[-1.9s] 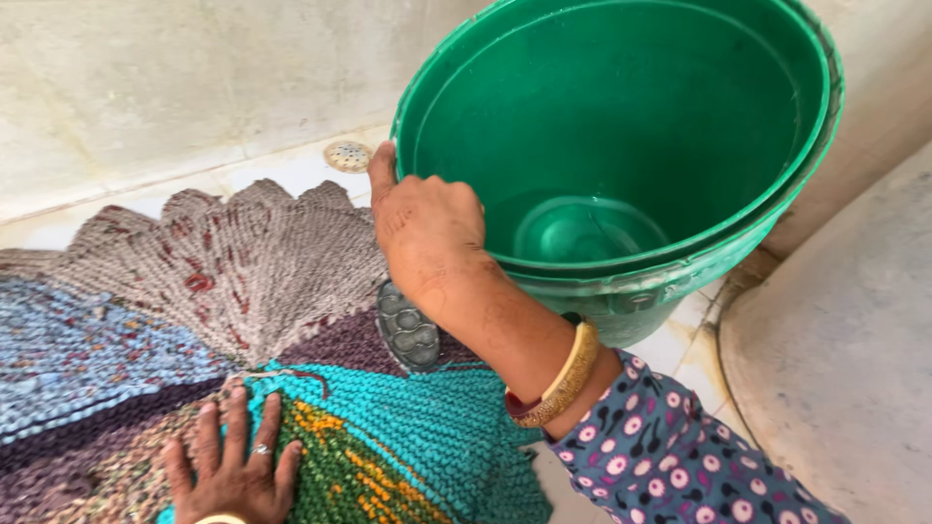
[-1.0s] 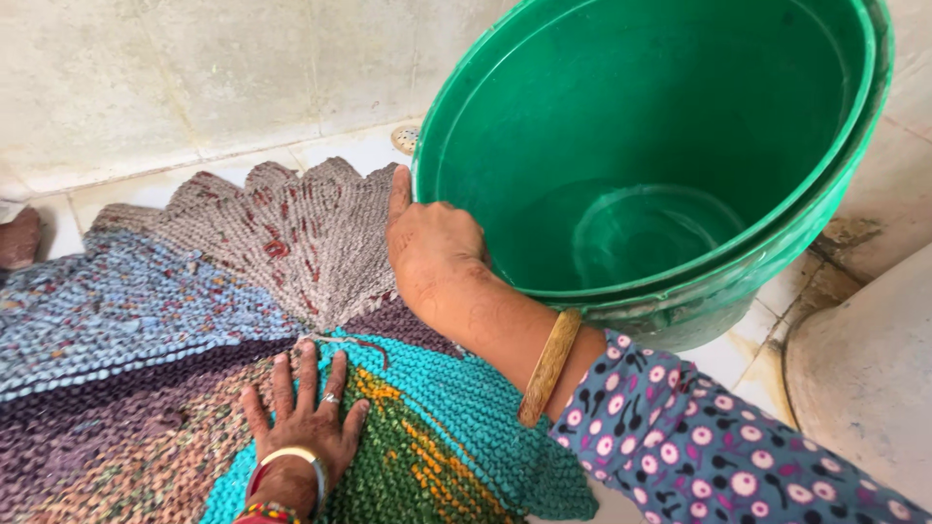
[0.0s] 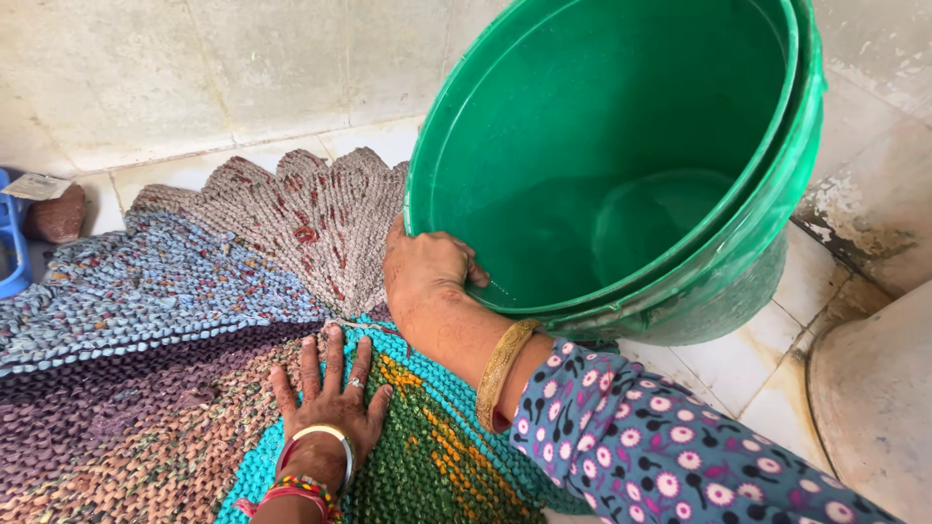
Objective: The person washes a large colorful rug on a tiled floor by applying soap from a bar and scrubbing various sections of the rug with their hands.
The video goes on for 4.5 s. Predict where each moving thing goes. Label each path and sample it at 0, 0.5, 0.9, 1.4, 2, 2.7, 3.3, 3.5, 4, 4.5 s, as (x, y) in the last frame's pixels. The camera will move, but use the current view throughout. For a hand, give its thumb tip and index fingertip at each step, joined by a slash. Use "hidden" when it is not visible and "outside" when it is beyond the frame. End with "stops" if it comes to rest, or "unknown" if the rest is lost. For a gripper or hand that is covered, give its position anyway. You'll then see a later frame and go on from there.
green plastic bucket: (619, 172) (589, 184) (581, 192) (577, 190) (568, 196) (599, 169) (722, 172) (718, 179) (807, 224) (751, 264)
left hand: (386, 389)/(363, 338) (384, 389)/(362, 338) (384, 389)/(361, 339) (381, 388)/(359, 337) (379, 390)/(357, 339) (366, 374)/(343, 323) (371, 372)/(347, 318) (385, 365)/(364, 304) (545, 244)/(552, 164) (551, 249)/(563, 171)
right hand: (422, 268)/(407, 210) (406, 296)/(392, 246) (391, 308)/(384, 259) (393, 314)/(389, 259) (386, 330)/(397, 290) (403, 261)/(395, 211) (486, 173)/(492, 129) (487, 173)/(498, 123) (652, 131)/(676, 72) (615, 148)/(629, 103)

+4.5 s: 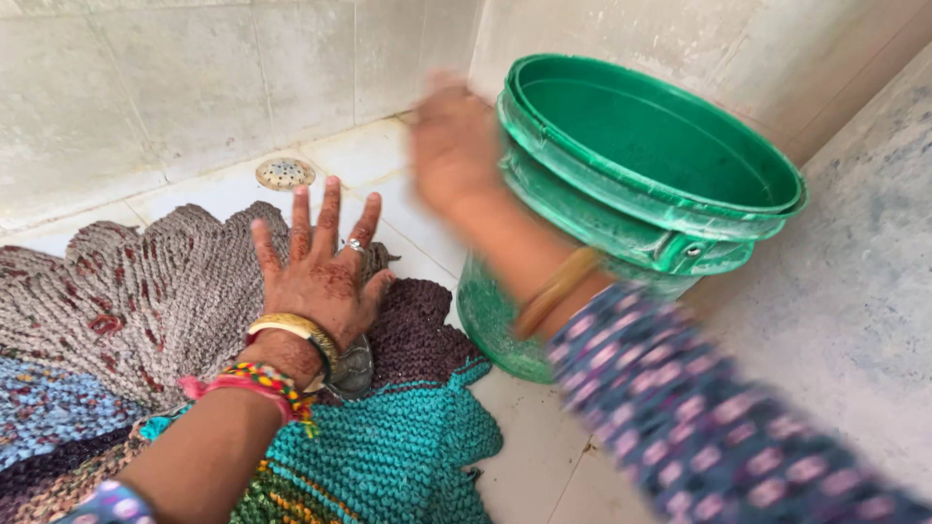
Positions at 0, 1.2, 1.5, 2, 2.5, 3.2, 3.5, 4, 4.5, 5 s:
grey oval scrub brush: (349, 364) (349, 364) (349, 364) (276, 391) (341, 341) (363, 353) (205, 448) (431, 333) (256, 403) (208, 416)
left hand: (389, 277)/(376, 196) outside/(239, 476) (181, 460)/(158, 404) (184, 476)/(166, 419) (186, 489)/(169, 430) (173, 486)/(162, 433) (172, 488)/(166, 436) (168, 492)/(163, 434) (167, 491)/(161, 440) (165, 491)/(156, 437)
right hand: (428, 162)/(434, 114) (273, 438)/(299, 373) outside/(210, 501) (286, 415)/(271, 351) (338, 359)/(331, 312) (356, 368)/(353, 319) (225, 448)/(215, 434) (407, 346)/(411, 299) (269, 428)/(246, 397) (223, 460)/(212, 399)

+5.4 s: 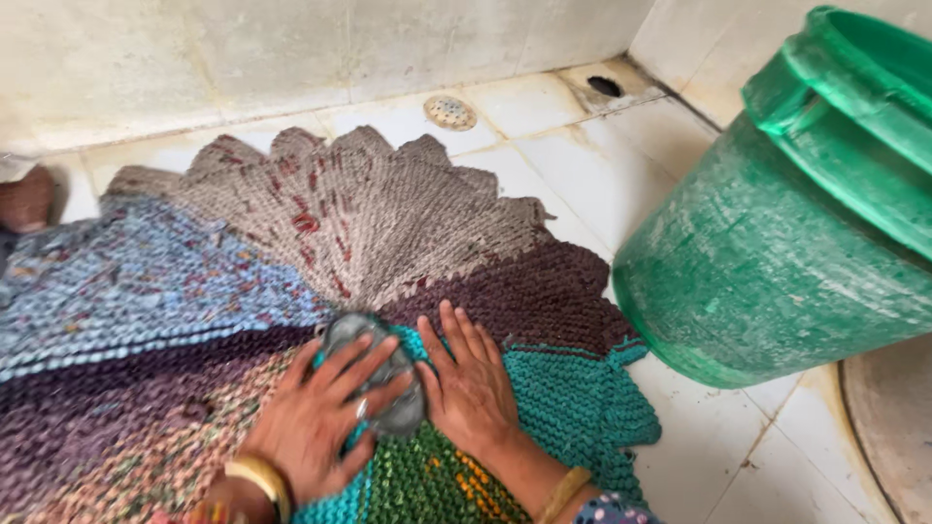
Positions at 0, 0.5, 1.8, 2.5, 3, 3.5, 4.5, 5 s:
grey oval scrub brush: (373, 373) (408, 454) (391, 477) (373, 435) (291, 382) (90, 345) (320, 388) (199, 338)
left hand: (365, 440)/(413, 370) (415, 499)/(425, 415) (393, 500)/(392, 408) (393, 464)/(362, 383) (314, 395)/(261, 349) (161, 355)/(58, 316) (347, 404)/(288, 350) (239, 348)/(138, 316)
right hand: (422, 365)/(428, 315) (417, 371)/(414, 318) (416, 369)/(412, 317) (414, 368)/(409, 317) (415, 366)/(411, 314) (414, 366)/(410, 314) (410, 366)/(407, 313) (416, 369)/(414, 318)

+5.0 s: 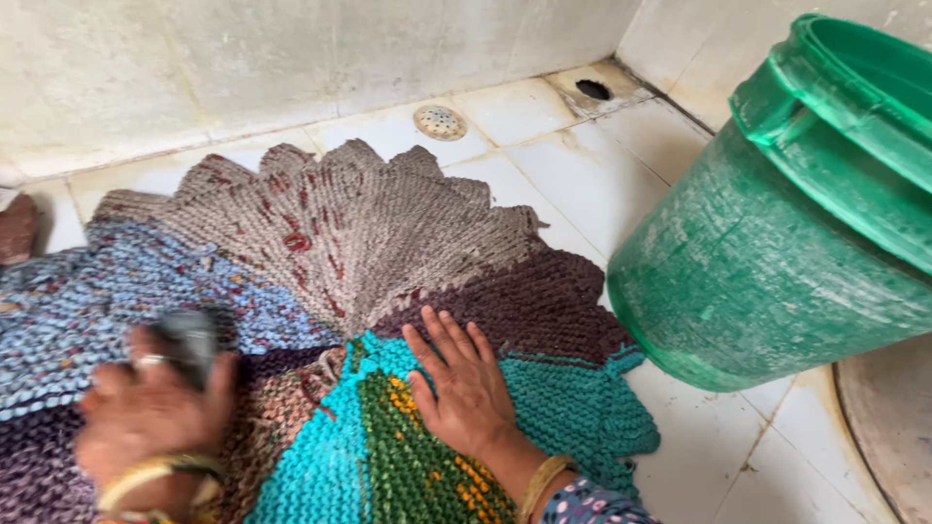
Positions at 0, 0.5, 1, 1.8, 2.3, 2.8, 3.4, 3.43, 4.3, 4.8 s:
grey oval scrub brush: (189, 352) (270, 355) (324, 368) (282, 352) (266, 354) (23, 354) (105, 349) (61, 353) (176, 360) (250, 415)
left hand: (232, 360)/(128, 331) (289, 376)/(229, 326) (347, 397)/(303, 320) (288, 382)/(258, 315) (292, 375)/(230, 324) (77, 364)/outside (139, 369)/(48, 329) (119, 370)/(15, 333) (199, 395)/(137, 322) (249, 462)/(218, 363)
right hand: (412, 376)/(408, 324) (416, 372)/(410, 325) (344, 322)/(343, 275) (344, 326)/(337, 279) (342, 327)/(339, 281) (340, 326)/(337, 281) (344, 326)/(340, 282) (344, 325)/(340, 281) (244, 411)/(255, 346) (280, 493)/(281, 409)

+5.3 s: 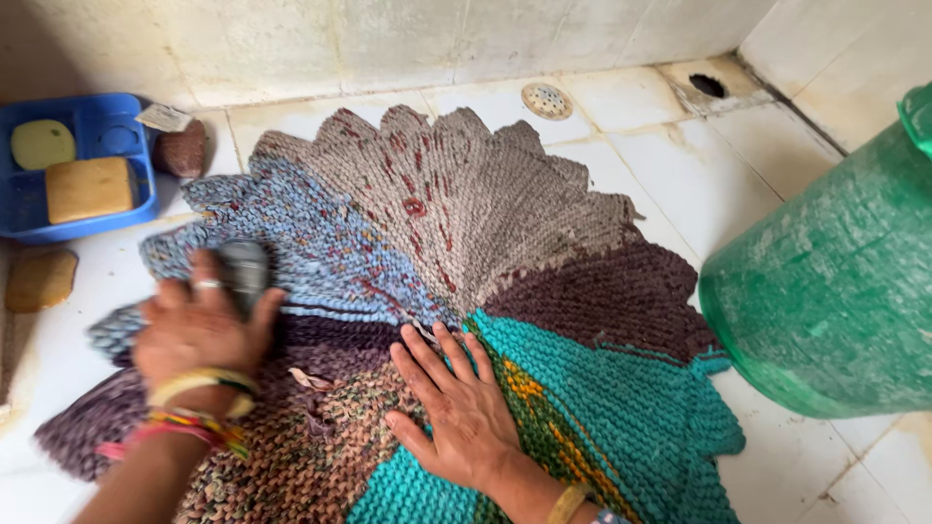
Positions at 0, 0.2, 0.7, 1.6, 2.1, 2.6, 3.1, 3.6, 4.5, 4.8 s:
grey oval scrub brush: (237, 284) (381, 337) (307, 305) (354, 374) (328, 310) (200, 272) (281, 303) (397, 335) (307, 309) (175, 286)
left hand: (279, 297)/(194, 254) (391, 356)/(343, 291) (338, 320)/(267, 284) (380, 397)/(317, 336) (355, 334)/(284, 294) (248, 285)/(143, 256) (303, 320)/(231, 276) (417, 364)/(363, 301) (329, 330)/(265, 286) (231, 297)/(123, 263)
right hand: (390, 418)/(400, 342) (391, 424)/(408, 353) (386, 419)/(400, 344) (400, 327)/(401, 272) (397, 328)/(407, 267) (394, 327)/(405, 268) (394, 328)/(402, 268) (399, 330)/(403, 266) (393, 321)/(401, 263) (394, 321)/(403, 261)

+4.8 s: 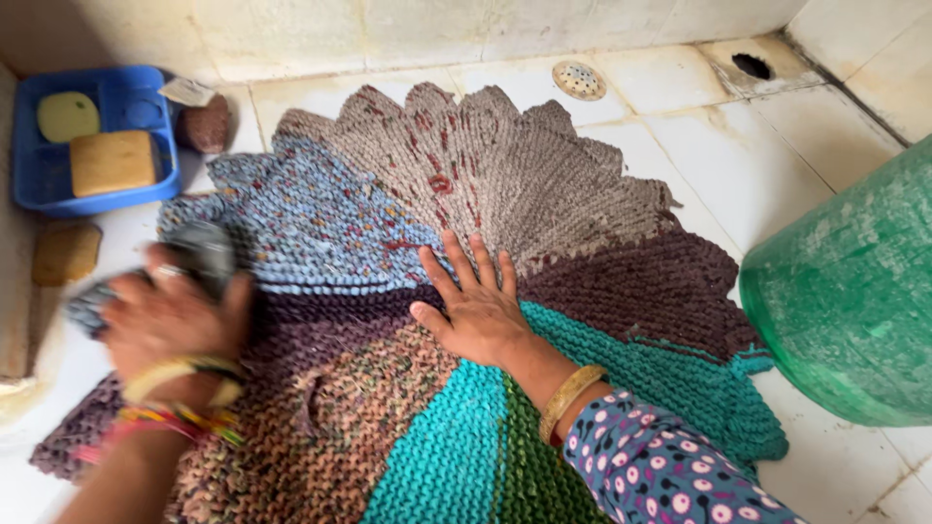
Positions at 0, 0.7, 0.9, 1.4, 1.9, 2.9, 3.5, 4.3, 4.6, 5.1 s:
grey oval scrub brush: (198, 266) (352, 305) (368, 306) (444, 329) (351, 287) (437, 381) (387, 338) (319, 321) (319, 321) (359, 252)
multicolored knitted flower-shaped rug: (481, 288) (481, 288) (504, 286) (542, 264) (543, 224) (568, 208) stops
left hand: (254, 280)/(148, 243) (365, 345)/(315, 263) (381, 344)/(327, 266) (455, 375)/(401, 289) (357, 334)/(307, 258) (447, 415)/(400, 330) (400, 371)/(352, 299) (431, 382)/(420, 318) (459, 436)/(444, 378) (459, 471)/(444, 397)
right hand: (418, 310)/(427, 248) (528, 375)/(556, 320) (557, 337)/(580, 280) (589, 272)/(606, 225) (536, 321)/(567, 265) (479, 348)/(476, 298) (466, 344)/(472, 298) (465, 343)/(471, 297) (381, 355)/(386, 267) (357, 271)/(337, 257)

